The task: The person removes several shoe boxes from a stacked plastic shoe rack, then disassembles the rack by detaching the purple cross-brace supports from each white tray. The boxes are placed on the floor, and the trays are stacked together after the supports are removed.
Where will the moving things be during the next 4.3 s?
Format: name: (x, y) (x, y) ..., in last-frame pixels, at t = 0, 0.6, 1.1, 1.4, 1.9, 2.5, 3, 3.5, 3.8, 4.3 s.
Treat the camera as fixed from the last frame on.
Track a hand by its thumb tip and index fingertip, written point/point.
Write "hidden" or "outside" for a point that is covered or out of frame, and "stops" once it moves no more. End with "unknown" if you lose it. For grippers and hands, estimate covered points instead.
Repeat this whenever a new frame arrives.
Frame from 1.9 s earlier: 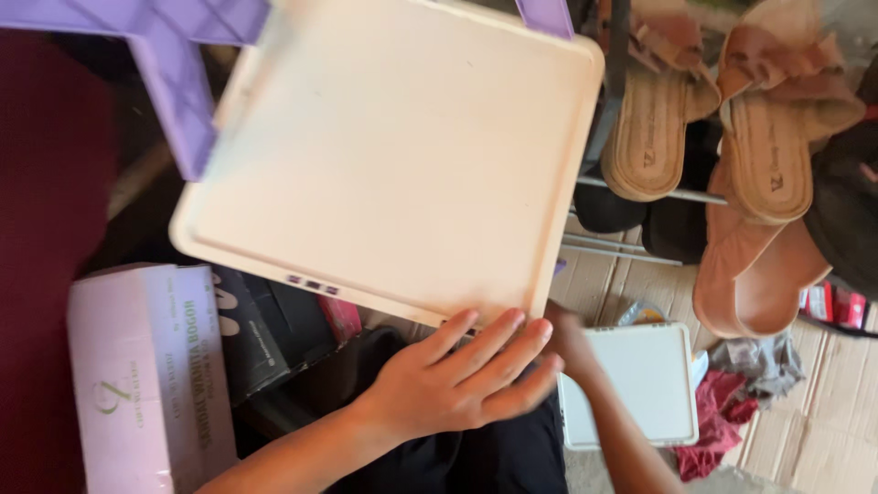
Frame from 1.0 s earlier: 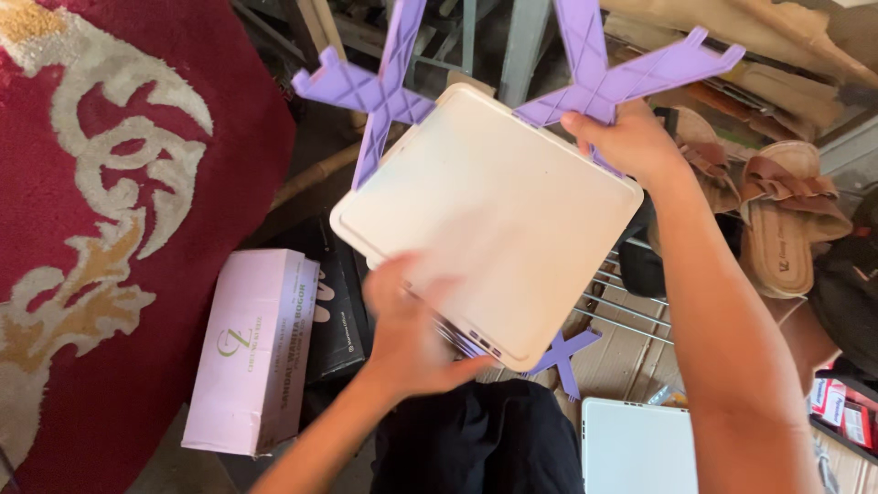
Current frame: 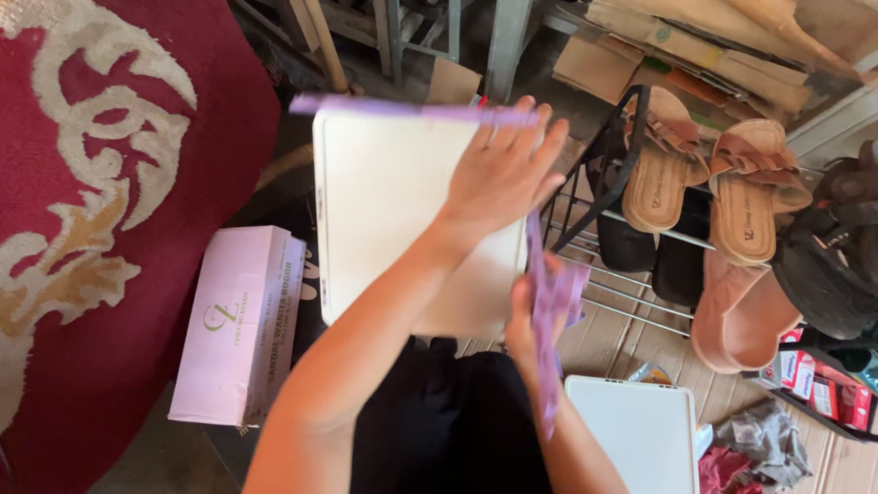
white tiered plastic rack with purple braces: (418, 220) (430, 239) (422, 239) (415, 235) (418, 228) (432, 236) (440, 215) (440, 215) (440, 215) (413, 247)
purple X-shaped cross brace: (549, 302) (570, 347) (551, 352) (540, 347) (541, 343) (623, 361) (535, 340) (558, 344) stops
purple X-shaped cross brace: (412, 110) (412, 110) (412, 110) (412, 110) (412, 110) (412, 110) (412, 110) (412, 110) (412, 110) (471, 164)
left hand: (560, 178)/(562, 122) (577, 203)/(546, 196) (579, 210)/(550, 201) (545, 219)/(553, 191) (504, 361)/(523, 271) (513, 367)/(529, 270) (548, 402)/(574, 360) (552, 401)/(568, 359) (556, 404)/(572, 358) (480, 227)/(466, 189)
right hand: (515, 280)/(539, 257) (532, 324)/(554, 298) (525, 326)/(545, 303) (504, 340)/(518, 334) (511, 334)/(523, 341) (586, 365)/(592, 370) (561, 365)/(557, 340) (555, 365)/(569, 333) (579, 311)/(589, 289) (485, 168)/(482, 153)

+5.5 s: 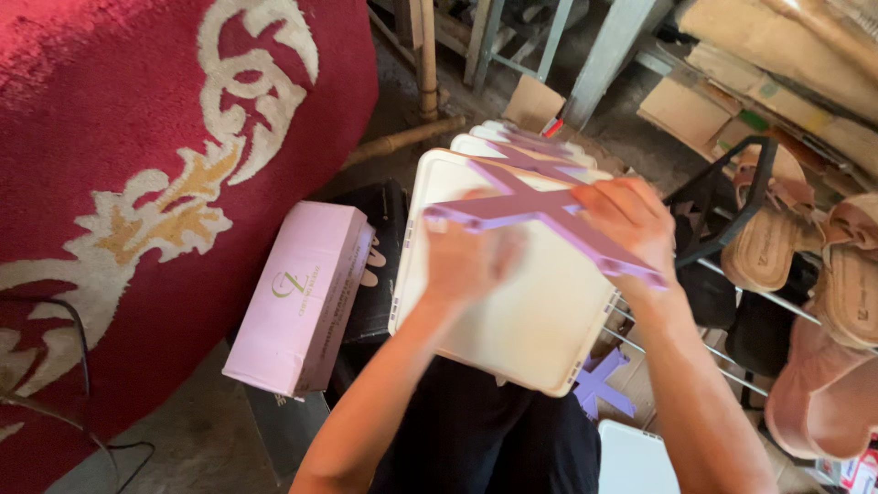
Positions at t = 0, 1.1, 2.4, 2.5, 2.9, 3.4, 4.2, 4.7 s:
white tiered plastic rack with purple braces: (510, 254) (534, 260) (527, 247) (529, 250) (526, 260) (529, 249) (511, 247) (519, 249)
purple X-shaped cross brace: (546, 206) (577, 262) (544, 415) (536, 416) (522, 423) (523, 421) (503, 420) outside
left hand: (519, 239)/(509, 203) (522, 218)/(498, 190) (478, 342)/(475, 320) (474, 340)/(472, 319) (489, 325)/(498, 296) (595, 344)/(535, 335) (584, 306)/(546, 312) (581, 305)/(543, 316)
right hand: (578, 219)/(580, 211) (583, 243)/(574, 222) (565, 385)/(549, 389) (553, 387)/(538, 389) (538, 394)/(524, 399) (525, 396)/(515, 393) (539, 367)/(522, 376) (687, 467)/(686, 453)

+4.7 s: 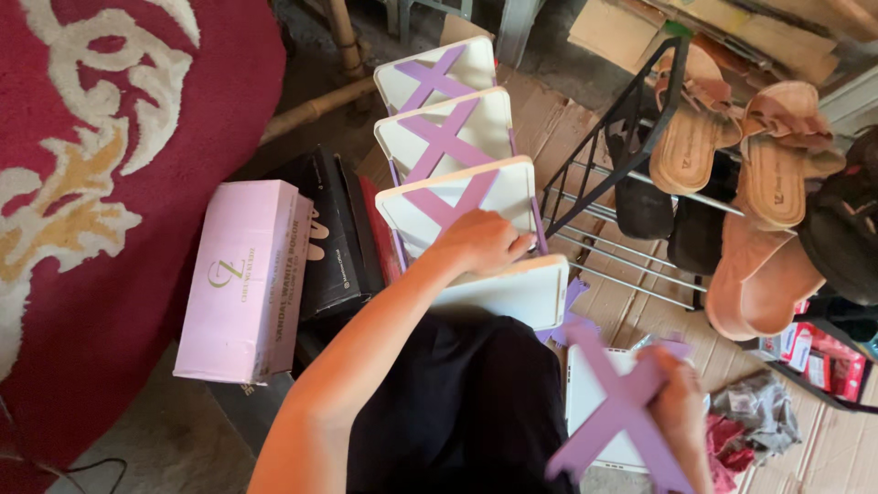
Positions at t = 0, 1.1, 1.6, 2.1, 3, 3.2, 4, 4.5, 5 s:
white tiered plastic rack with purple braces: (464, 192) (467, 186) (472, 183) (463, 178) (466, 177) (428, 197) (478, 141) (474, 151) (475, 153)
purple X-shaped cross brace: (626, 401) (529, 291) stops
purple X-shaped cross brace: (457, 215) (443, 222) (421, 173) (171, 54) (385, 147) (460, 105) (523, 225) (469, 235) (460, 250)
left hand: (531, 240)/(497, 258) (455, 308)/(427, 298) (441, 258)/(436, 236) (457, 297)/(446, 276) (451, 253)/(435, 230) (466, 229)/(439, 184) (513, 274)/(493, 226) (508, 238)/(508, 222) (512, 237)/(515, 224)
right hand: (646, 375)/(644, 363) (478, 267)/(479, 285) (507, 202)/(506, 227) (440, 263)/(474, 271) (431, 207)/(473, 227) (466, 102)/(483, 145) (614, 113)/(584, 100) (540, 232)/(529, 227) (547, 204)/(534, 222)

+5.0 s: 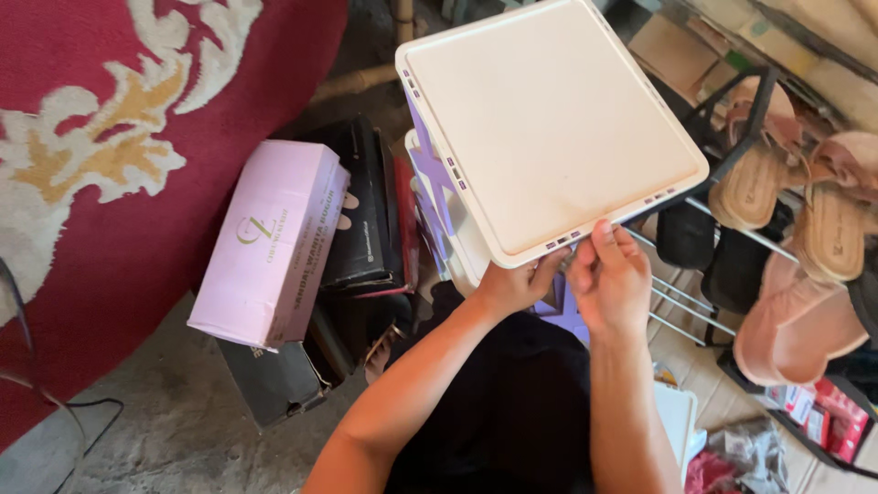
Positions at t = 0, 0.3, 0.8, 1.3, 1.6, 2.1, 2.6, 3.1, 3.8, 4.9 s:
white tiered plastic rack with purple braces: (542, 158) (544, 156) (561, 152) (553, 149) (559, 152) (563, 156) (565, 162) (533, 162) (492, 146) (537, 156)
purple X-shaped cross brace: (583, 254) (578, 250) (585, 249) (567, 247) (571, 250) (575, 253) (572, 264) (548, 264) (518, 265) (546, 255)
left hand: (564, 251)/(570, 238) (554, 238)/(562, 225) (549, 254)/(549, 231) (501, 216)/(519, 184) (497, 208)/(513, 181) (499, 211)/(513, 189) (499, 222)/(512, 199) (611, 235)/(619, 201) (617, 203)/(653, 184) (583, 194)/(597, 155)
right hand: (608, 223)/(590, 239) (569, 250)/(585, 227) (556, 250)/(580, 233) (544, 227)/(549, 213) (550, 227)/(559, 215) (551, 232)/(561, 214) (545, 255)/(562, 232) (575, 253)/(569, 239) (548, 236)/(533, 229) (587, 219)/(591, 182)

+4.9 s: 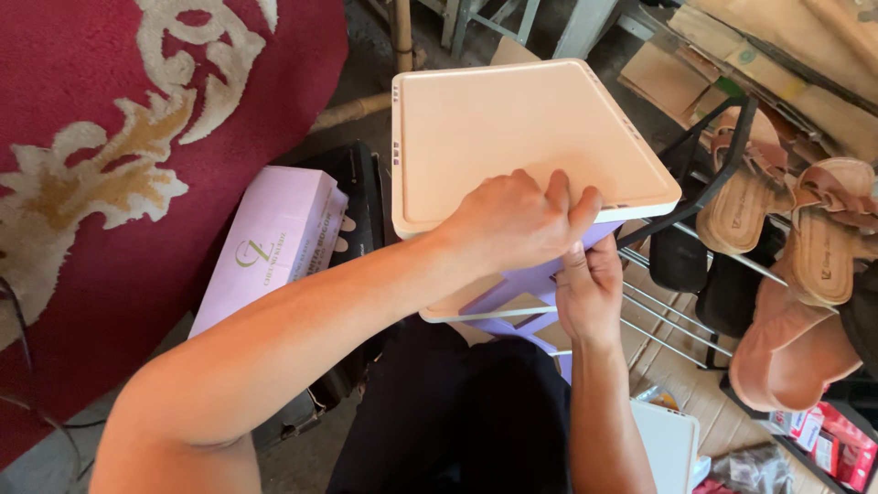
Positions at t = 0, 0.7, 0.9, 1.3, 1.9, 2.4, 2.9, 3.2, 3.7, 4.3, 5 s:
white tiered plastic rack with purple braces: (521, 185) (538, 186) (525, 189) (476, 191) (503, 176) (558, 172) (557, 179) (576, 177) (587, 187) (570, 169) (562, 168)
purple X-shaped cross brace: (535, 279) (540, 284) (539, 292) (522, 302) (548, 231) (584, 235) (513, 239) (524, 235) (552, 246) (536, 233) (495, 201)
left hand: (564, 221)/(576, 185) (560, 238)/(568, 206) (567, 236)/(566, 214) (633, 220)/(619, 209) (614, 327)/(616, 290) (476, 220)/(495, 236) (455, 215)/(471, 228) (459, 212)/(472, 222) (475, 220)/(473, 214) (474, 236)/(462, 225) (515, 262)/(476, 230)
right hand: (572, 244)/(575, 209) (581, 256)/(573, 239) (574, 262)/(576, 234) (538, 269)/(530, 262) (529, 250)/(539, 246) (596, 225)/(607, 228) (553, 265)/(602, 246) (476, 292)/(483, 282) (497, 248)/(492, 239) (511, 302)/(528, 292) (525, 238)/(537, 238)

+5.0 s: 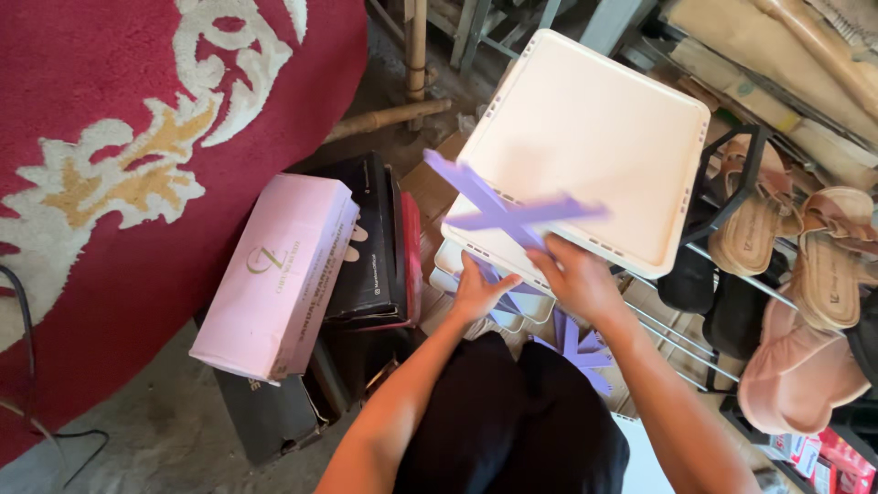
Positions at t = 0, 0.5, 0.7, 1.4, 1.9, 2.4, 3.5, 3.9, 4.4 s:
white tiered plastic rack with purple braces: (569, 185) (574, 184) (539, 167) (551, 143) (539, 160) (566, 185) (571, 181) (563, 178) (563, 184)
purple X-shaped cross brace: (505, 218) (630, 381) (611, 355) (616, 347) stops
left hand: (520, 277)/(481, 244) (512, 238)/(481, 215) (476, 216)/(452, 204) (512, 221)/(481, 194) (454, 200)/(448, 171) (504, 273)/(482, 229) (488, 257)/(477, 213) (521, 217)/(528, 208) (522, 216)/(529, 210)
right hand: (534, 255)/(545, 256) (615, 413)/(618, 408) (614, 378)/(647, 365) (601, 170)/(641, 137) (550, 222)/(555, 214) (528, 306)/(536, 303) (528, 295)/(530, 286) (557, 229)/(569, 200) (559, 234)/(567, 218)

